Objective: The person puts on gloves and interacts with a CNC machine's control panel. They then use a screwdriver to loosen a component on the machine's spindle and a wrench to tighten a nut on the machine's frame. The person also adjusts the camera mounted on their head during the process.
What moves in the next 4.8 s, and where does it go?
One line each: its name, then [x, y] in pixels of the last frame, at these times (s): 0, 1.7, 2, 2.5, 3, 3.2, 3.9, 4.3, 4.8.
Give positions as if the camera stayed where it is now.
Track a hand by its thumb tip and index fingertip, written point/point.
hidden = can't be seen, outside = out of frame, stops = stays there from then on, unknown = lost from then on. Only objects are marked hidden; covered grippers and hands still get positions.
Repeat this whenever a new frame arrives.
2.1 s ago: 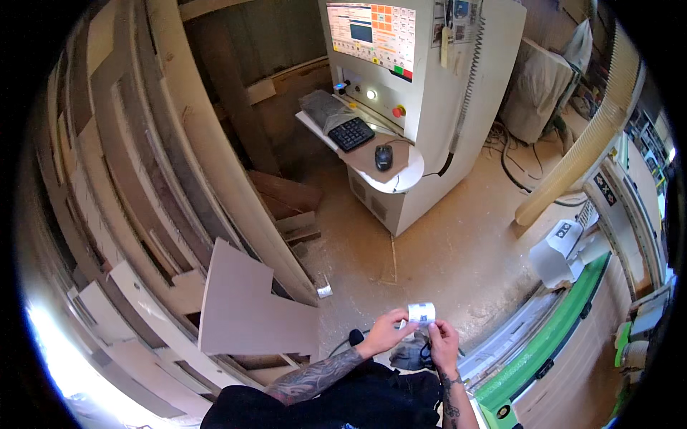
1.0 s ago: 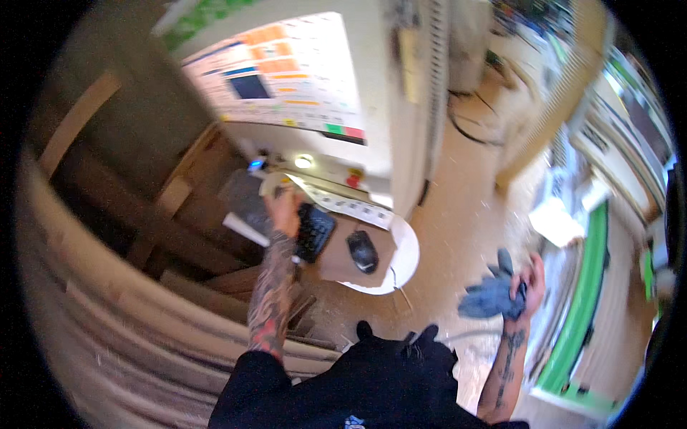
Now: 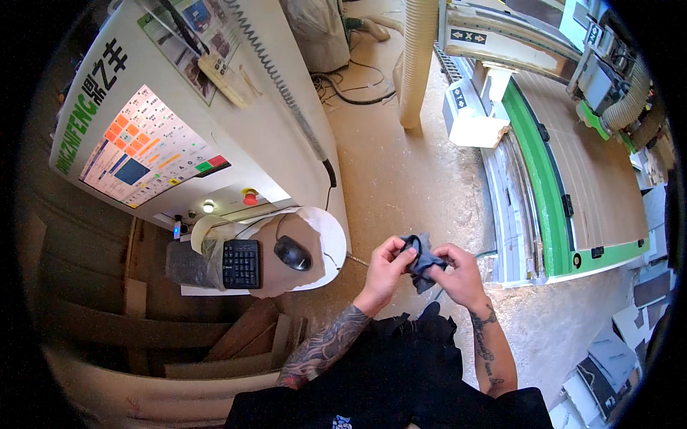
left hand: [413, 249]/[410, 253] [464, 301]/[467, 294] [467, 308]/[472, 301] [476, 300]/[475, 297] [463, 265]/[465, 261] [456, 267]/[459, 260] [451, 267]/[452, 275] [444, 253]/[452, 249] [475, 239]/[480, 229]
right hand: [428, 267]/[432, 257] [483, 256]/[470, 251] [493, 246]/[480, 244] [507, 243]/[495, 245] [475, 255]/[462, 275] [462, 264]/[458, 275] [454, 281]/[458, 285] [437, 303]/[442, 304] [439, 310]/[445, 309]

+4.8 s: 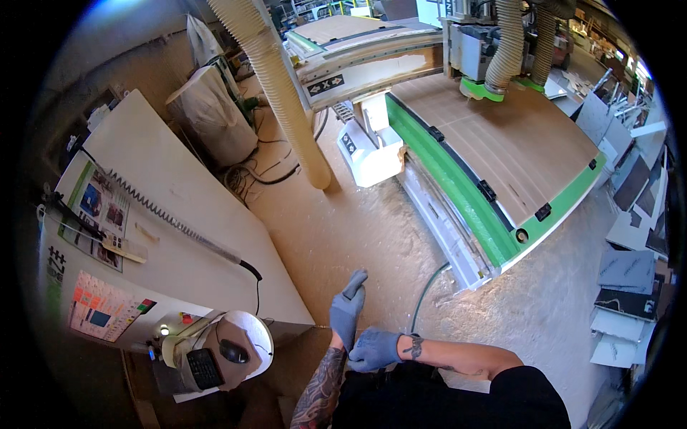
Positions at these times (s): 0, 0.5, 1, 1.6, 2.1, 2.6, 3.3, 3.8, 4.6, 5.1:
left hand: [364, 291]/[368, 278] [304, 321]/[288, 302] [190, 395]/[184, 393] [193, 392]/[195, 393] stops
right hand: [353, 364]/[365, 360] [302, 405]/[314, 397] [233, 362]/[217, 349] stops

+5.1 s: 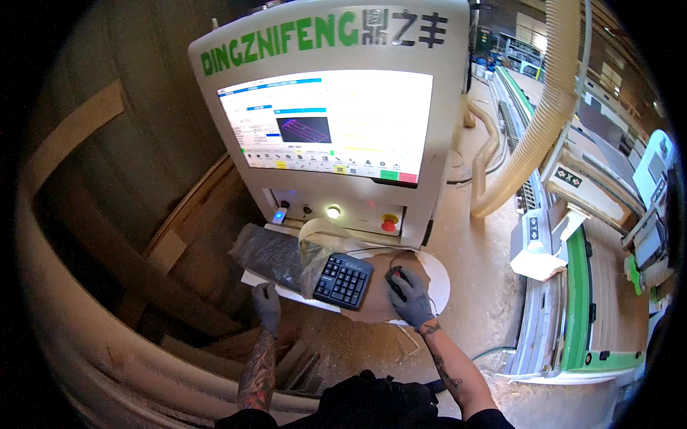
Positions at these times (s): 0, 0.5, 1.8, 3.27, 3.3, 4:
green and orange screwdriver: hidden hidden hidden outside outside [481, 162]
left hand: [273, 286]/[273, 287] [278, 285]/[276, 286] [272, 287]/[271, 287] outside outside [312, 8]/[305, 3]
right hand: [397, 292]/[397, 278] [392, 293]/[393, 277] [397, 288]/[396, 271] [398, 291]/[401, 272] [399, 288]/[402, 270] [497, 149]/[475, 140]

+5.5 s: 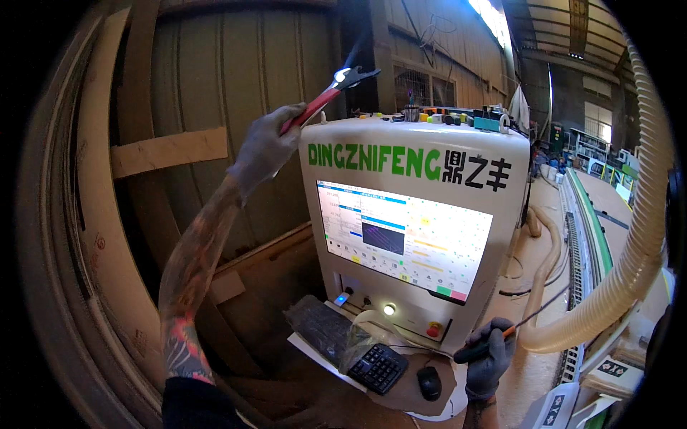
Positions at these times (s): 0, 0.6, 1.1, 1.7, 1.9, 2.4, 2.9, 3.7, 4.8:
green and orange screwdriver: [500, 337] [510, 344] [539, 368] [541, 361] [542, 357] [543, 354] [542, 350] [537, 367] outside
pair of wrenches, red-handled and silver: [318, 104] [543, 326] [552, 353] [557, 346] [558, 341] [557, 337] [556, 334] [554, 353] outside
router bits with metal collets: [411, 112] [411, 112] [411, 112] [406, 95] [404, 91] [401, 82] [413, 107] [410, 96] [473, 54]
left hand: [305, 127]/[309, 110] [499, 344]/[518, 321] [395, 112]/[402, 107] [433, 107]/[413, 112] [427, 115]/[417, 115] [408, 78]/[409, 79] [406, 119]/[408, 115] [402, 108]/[404, 103] [480, 49]/[477, 48]
right hand: [500, 329]/[495, 321] [534, 328]/[525, 304] [571, 351]/[568, 340] [574, 341]/[572, 330] [576, 335]/[573, 325] [576, 332]/[570, 323] [571, 326]/[566, 318] [569, 350]/[566, 343] outside

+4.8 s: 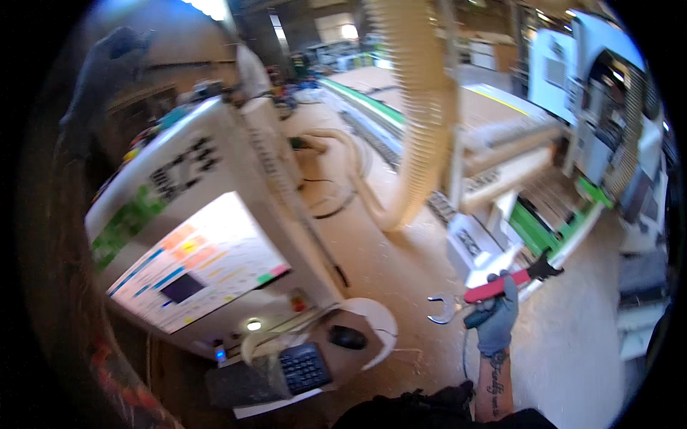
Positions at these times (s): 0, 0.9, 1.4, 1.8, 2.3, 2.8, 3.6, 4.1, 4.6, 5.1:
green and orange screwdriver: [488, 311] [598, 260] [574, 219] [564, 218] [563, 224] [571, 213] [587, 203] stops
pair of wrenches, red-handled and silver: [498, 287] [592, 259] [570, 220] [560, 220] [558, 221] [560, 215] stops
router bits with metal collets: [142, 59] [538, 266] [552, 219] [549, 214] [548, 210] stops
left hand: [146, 49]/[143, 51] [547, 267]/[543, 268] [556, 221]/[553, 220] [553, 218]/[550, 212] [553, 206]/[547, 199] [573, 218]/[568, 215] [589, 213]/[583, 207] [592, 212]/[586, 209] stops
right hand: [513, 279]/[498, 279] [591, 256]/[589, 262] [568, 220]/[570, 224] [558, 218]/[560, 222] [558, 223]/[560, 226] [572, 210]/[569, 212] [587, 194]/[584, 198] stops

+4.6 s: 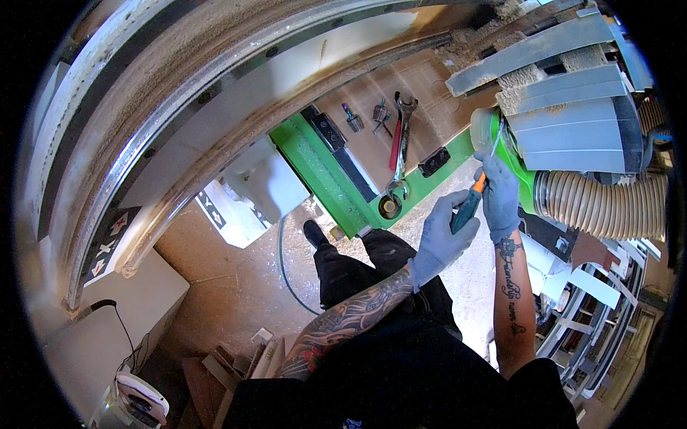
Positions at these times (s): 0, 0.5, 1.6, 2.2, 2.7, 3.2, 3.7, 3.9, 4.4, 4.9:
green and orange screwdriver: [479, 186] [479, 186] [484, 189] [481, 190] [480, 190] [462, 182] stops
left hand: [476, 221]/[465, 195] [475, 223]/[465, 195] [486, 227]/[473, 198] [470, 218]/[472, 207] [460, 224]/[449, 201] [448, 215]/[442, 191] [447, 216]/[434, 196] [447, 214]/[436, 194] [455, 210]/[443, 188] [456, 208]/[447, 186]
right hand: [490, 159]/[477, 157] [489, 160]/[476, 157] [495, 161]/[480, 158] [491, 174]/[474, 173] [488, 175]/[476, 177] [472, 167]/[461, 161] [465, 161]/[453, 158] stops

